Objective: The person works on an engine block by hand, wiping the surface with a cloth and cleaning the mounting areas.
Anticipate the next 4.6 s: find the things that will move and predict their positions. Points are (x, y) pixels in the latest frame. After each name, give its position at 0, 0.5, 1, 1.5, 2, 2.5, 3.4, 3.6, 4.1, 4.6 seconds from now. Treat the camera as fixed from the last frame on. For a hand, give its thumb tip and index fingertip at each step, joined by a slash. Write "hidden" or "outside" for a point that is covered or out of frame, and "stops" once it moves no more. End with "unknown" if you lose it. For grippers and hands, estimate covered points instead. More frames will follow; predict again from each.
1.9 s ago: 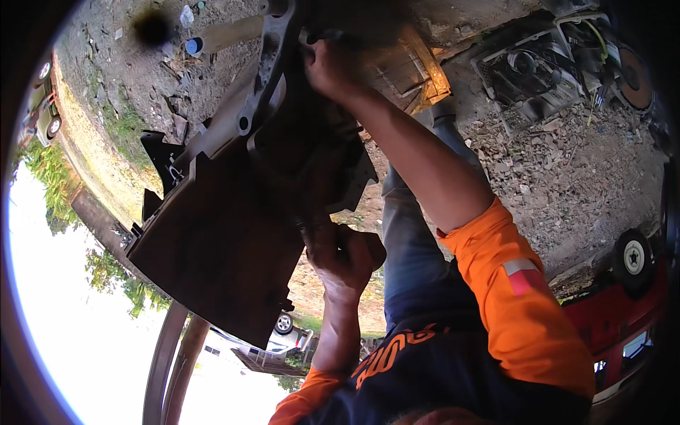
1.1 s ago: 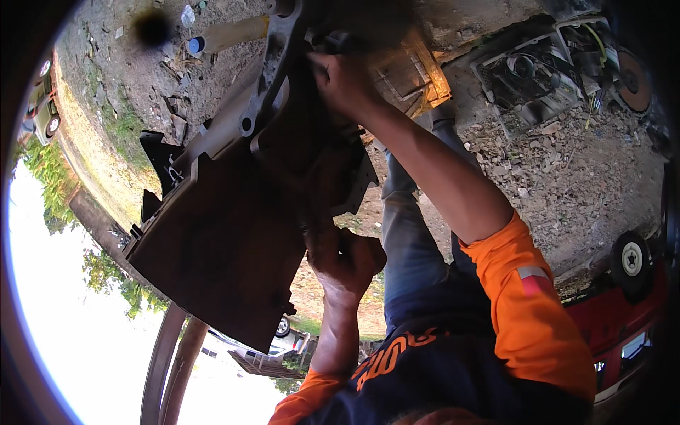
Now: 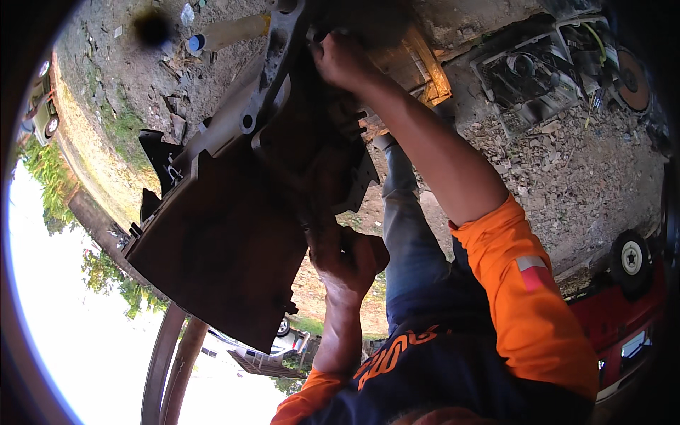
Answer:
rolled dark brown cloth: (374, 253) (376, 252) (378, 253) (379, 254) (380, 257) (378, 258) (377, 258) (372, 261) (361, 258) (361, 253)
right hand: (305, 43)/(313, 46) (303, 49)/(309, 52) (300, 52)/(301, 47) (303, 63)/(297, 52) (306, 62)/(304, 54) (307, 68)/(302, 65) (316, 128)/(295, 104) (318, 155)/(297, 124) (317, 122)/(296, 92) (321, 129)/(305, 98)

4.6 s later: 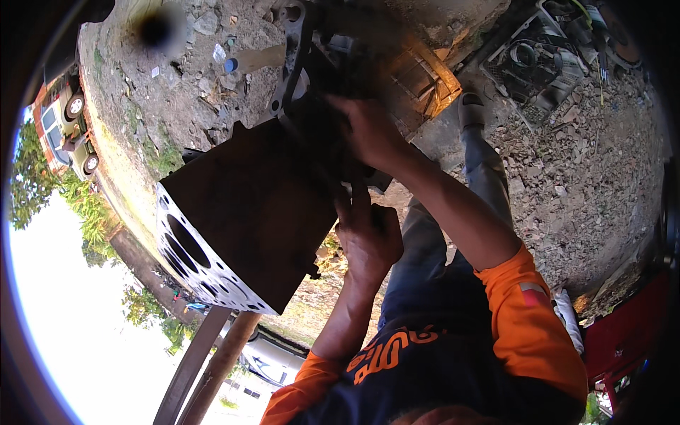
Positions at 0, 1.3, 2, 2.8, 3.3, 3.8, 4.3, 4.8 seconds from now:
rolled dark brown cloth: (391, 232) (395, 240) (393, 254) (389, 251) stops
left hand: (381, 210)/(354, 167) (385, 213)/(332, 178) (362, 219)/(338, 182) (363, 216)/(341, 182) (357, 223)/(339, 188) (363, 223)/(346, 183) (373, 229)/(354, 202) (372, 232)/(361, 213)
right hand: (342, 121)/(325, 97) (363, 183)/(334, 159) (383, 206)/(367, 181) (403, 185)/(398, 168) (400, 175)/(394, 159) (372, 214)/(363, 181) (361, 200)/(340, 173) (366, 202)/(346, 172)

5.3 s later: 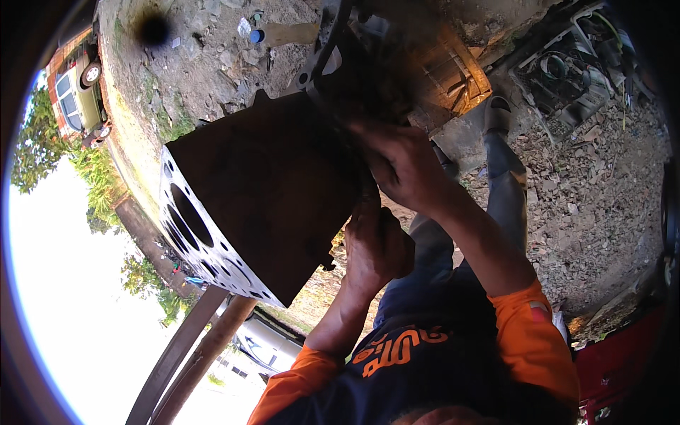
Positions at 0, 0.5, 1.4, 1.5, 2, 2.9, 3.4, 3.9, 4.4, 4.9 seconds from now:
left hand: (392, 238)/(383, 235) (387, 224)/(391, 210) (396, 227)/(392, 202) (396, 227)/(393, 200) (388, 224)/(390, 218) (396, 248)/(386, 244) (395, 236)/(389, 236) (394, 239)/(388, 233) (389, 233)/(387, 216) (388, 221)/(387, 206)
right hand: (361, 146)/(339, 109) (352, 134)/(330, 99) (372, 108)/(349, 79) (373, 104)/(350, 77) (356, 86)/(344, 67) (363, 111)/(345, 83) (360, 122)/(339, 89) (348, 112)/(336, 90) (353, 137)/(338, 109) (376, 179)/(362, 154)

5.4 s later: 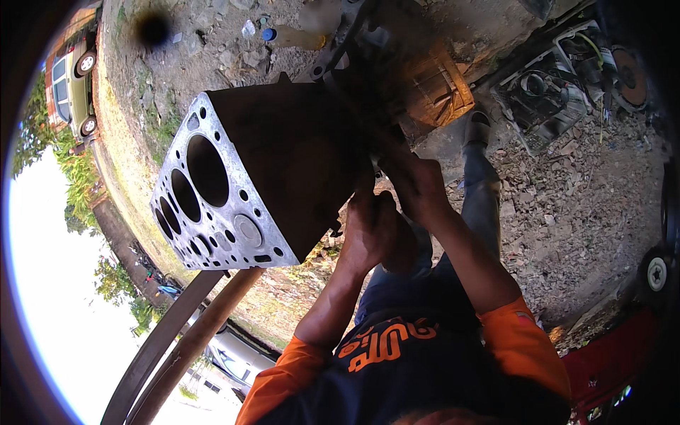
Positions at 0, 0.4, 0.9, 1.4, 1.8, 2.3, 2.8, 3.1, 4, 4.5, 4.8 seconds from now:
rolled dark brown cloth: (399, 244) (398, 247) (414, 243) (420, 238) (427, 237) (426, 234) (433, 226) stops
left hand: (386, 199)/(367, 153) (392, 191)/(379, 150) (386, 188)/(383, 163) (382, 178)/(384, 173) (385, 187)/(381, 167) (383, 178)/(360, 152) (384, 179)/(360, 157) (385, 176)/(360, 156) (392, 177)/(360, 154) (394, 175)/(364, 155) (397, 173)/(364, 154)
right hand: (389, 166)/(381, 141) (398, 167)/(390, 147) (400, 175)/(391, 154) (406, 182)/(394, 165) (410, 177)/(408, 176) (407, 169)/(406, 168) (409, 160)/(406, 155) (411, 161)/(409, 161) (407, 141)/(398, 131) stops

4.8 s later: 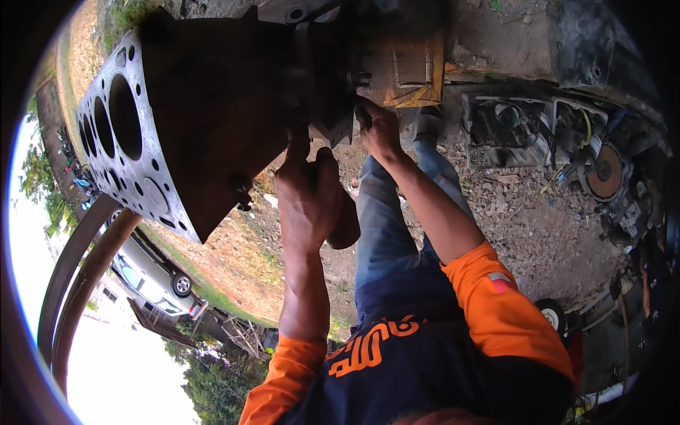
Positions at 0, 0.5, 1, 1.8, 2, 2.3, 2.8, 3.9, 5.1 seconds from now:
left hand: (328, 153)/(304, 118) (329, 155)/(309, 116) (328, 155)/(308, 122) (327, 154)/(308, 117) (326, 154)/(306, 118) (326, 156)/(304, 119) (327, 157)/(305, 120) (329, 159)/(309, 120) (340, 156)/(318, 114)
right hand: (356, 107)/(351, 93) (361, 98)/(350, 76) (365, 97)/(356, 80) (392, 44)/(385, 37) (368, 51)/(373, 40) (357, 40)/(368, 27) (359, 35)/(375, 25) (355, 33)/(368, 21) (370, 32)/(366, 31)

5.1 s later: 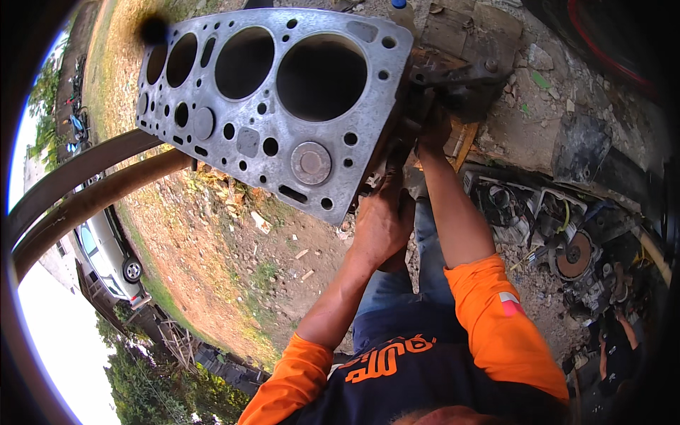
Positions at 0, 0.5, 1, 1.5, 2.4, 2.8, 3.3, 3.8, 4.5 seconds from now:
left hand: (403, 197)/(398, 159) (394, 196)/(388, 161) (394, 198)/(386, 161) (394, 199)/(385, 165) (393, 196)/(385, 160) stops
right hand: (431, 103)/(425, 100) (436, 97)/(433, 97) (424, 108)/(435, 102) (430, 107)/(435, 100) (427, 105)/(428, 101) (438, 125)/(432, 107) (434, 135)/(426, 124) (445, 129)/(438, 115) (432, 146)/(429, 129)

